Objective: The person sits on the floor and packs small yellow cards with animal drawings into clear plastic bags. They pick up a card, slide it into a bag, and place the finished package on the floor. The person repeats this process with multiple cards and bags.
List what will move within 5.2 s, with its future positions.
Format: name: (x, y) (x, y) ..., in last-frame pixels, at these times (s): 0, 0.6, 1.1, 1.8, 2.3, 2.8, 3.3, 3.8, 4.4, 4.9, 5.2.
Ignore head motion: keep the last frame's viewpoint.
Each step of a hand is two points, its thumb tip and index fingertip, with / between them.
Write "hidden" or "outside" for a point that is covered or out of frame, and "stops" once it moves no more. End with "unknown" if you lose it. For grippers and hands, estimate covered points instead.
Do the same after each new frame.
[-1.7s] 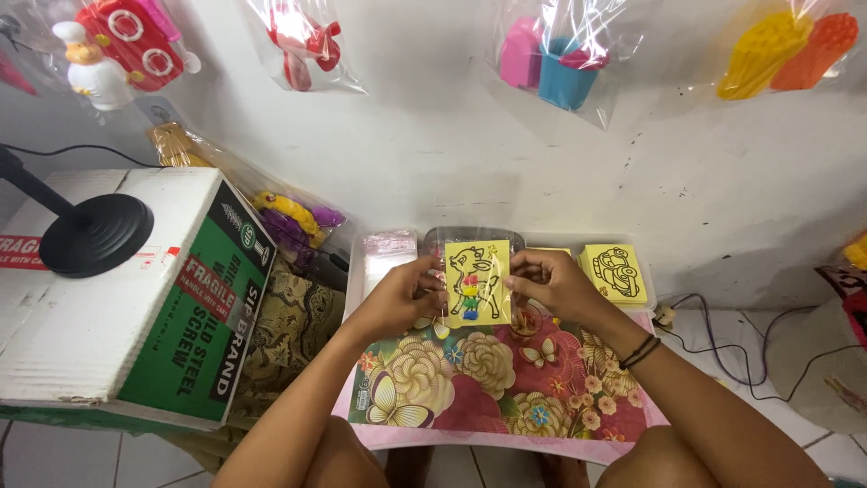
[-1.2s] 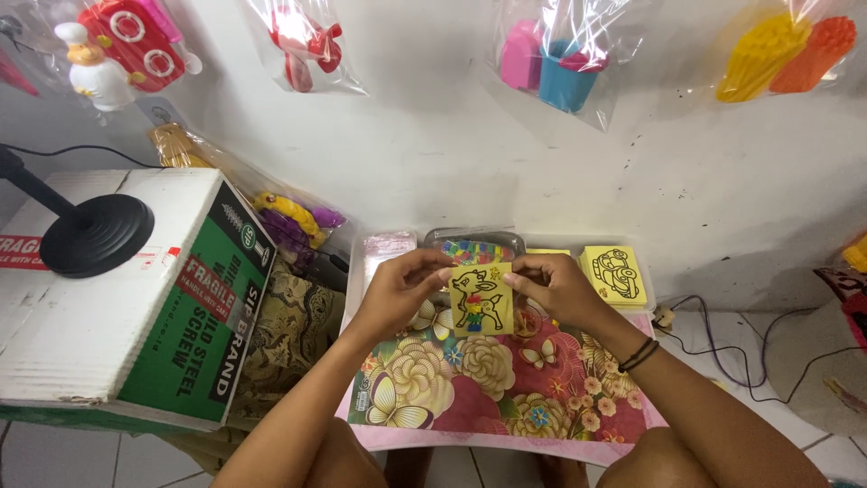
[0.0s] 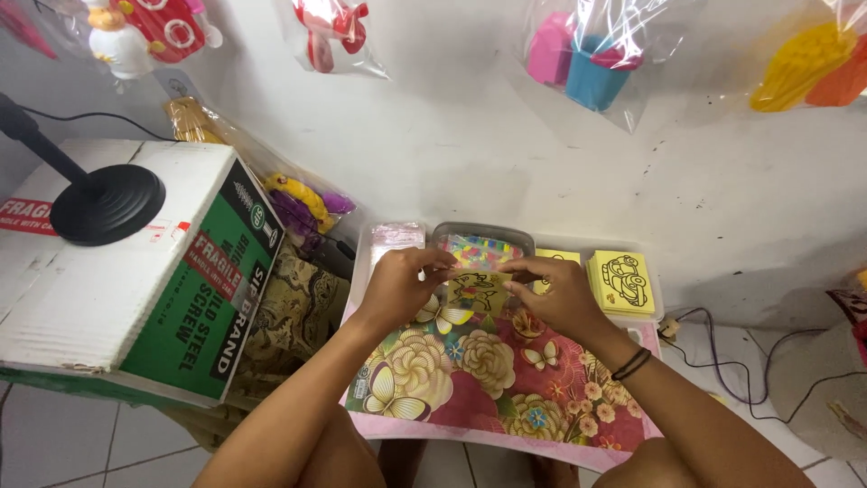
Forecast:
yellow deer card in clear plastic bag: (478, 294) (477, 298) (477, 307) (497, 293) (496, 293) (504, 292) (502, 305) (491, 286) (492, 285) (493, 289) (493, 294)
left hand: (449, 275)/(454, 263) (451, 280)/(453, 277) (451, 281)/(448, 279) (463, 301)/(467, 294) (466, 300)/(467, 293) (466, 293)/(471, 283) (467, 283)/(470, 248) (456, 271)/(454, 246) (456, 270)/(455, 247) (458, 273)/(458, 249) (460, 276)/(460, 249)
right hand: (508, 283)/(499, 267) (504, 282)/(504, 274) (504, 280)/(502, 283) (528, 255)/(527, 253) (532, 257)/(529, 233) (538, 255)/(536, 235) (529, 264)/(521, 244) (530, 291)/(514, 241) (523, 290)/(512, 240) (510, 292)/(509, 240) (514, 282)/(515, 234)

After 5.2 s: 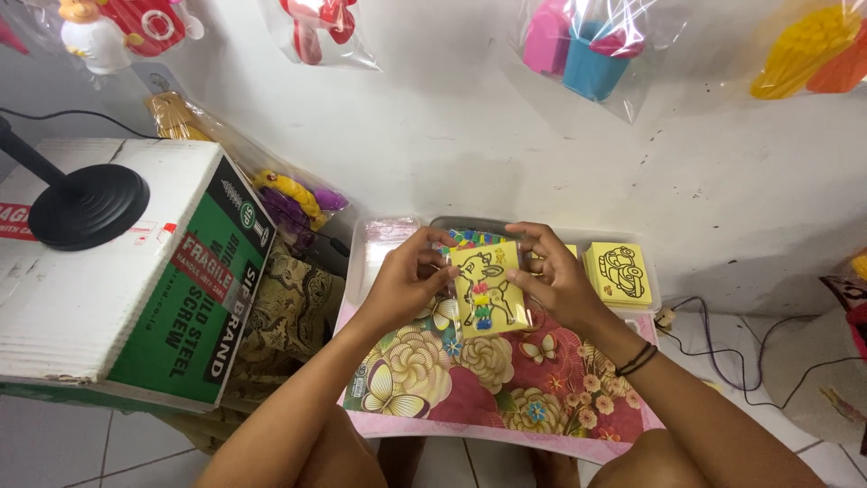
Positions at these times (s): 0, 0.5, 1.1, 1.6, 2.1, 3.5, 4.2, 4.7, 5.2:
yellow deer card in clear plastic bag: (489, 289) (489, 293) (496, 289) (487, 290) (507, 279) (816, 406) outside outside outside
left hand: (455, 271)/(454, 243) (458, 273)/(456, 256) (467, 299)/(469, 262) (460, 277)/(451, 251) (450, 285)/(439, 297) (401, 339)/(390, 328) (390, 337)/(385, 331) (339, 344)/(362, 323) (340, 343)/(365, 324)
right hand: (511, 276)/(511, 227) (516, 274)/(516, 218) (512, 262)/(512, 219) (513, 269)/(505, 235) (522, 248)/(526, 240) (837, 399)/(843, 389) outside/(755, 481) outside outside

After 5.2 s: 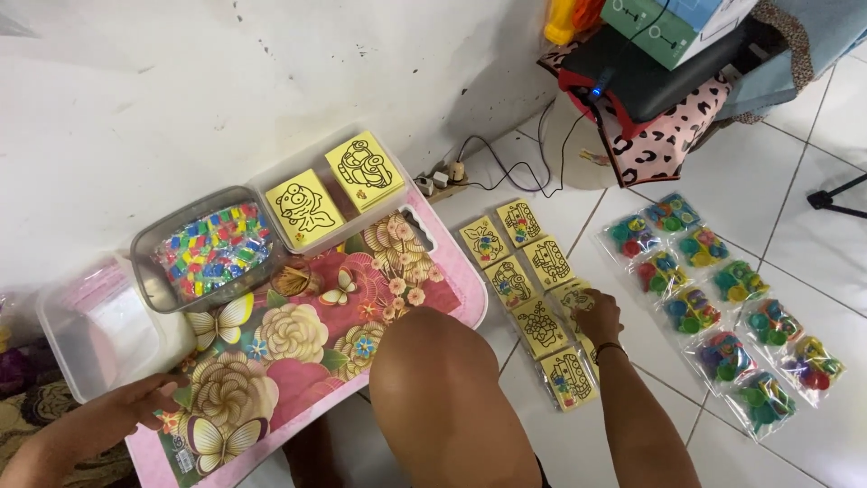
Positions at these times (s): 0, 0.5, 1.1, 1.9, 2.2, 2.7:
yellow deer card in clear plastic bag: (574, 304) (570, 305) (544, 330) hidden hidden hidden
left hand: (158, 423)/(182, 380) (157, 418)/(192, 380) (140, 347)/(152, 334) (128, 377)/(144, 366) (153, 368)/(156, 362) (135, 370)/(138, 356)
right hand: (577, 310)/(583, 291) (571, 308)/(581, 286) (454, 149)/(453, 133) (300, 360)/(314, 339) (275, 371)/(291, 341) (276, 368)/(296, 342)

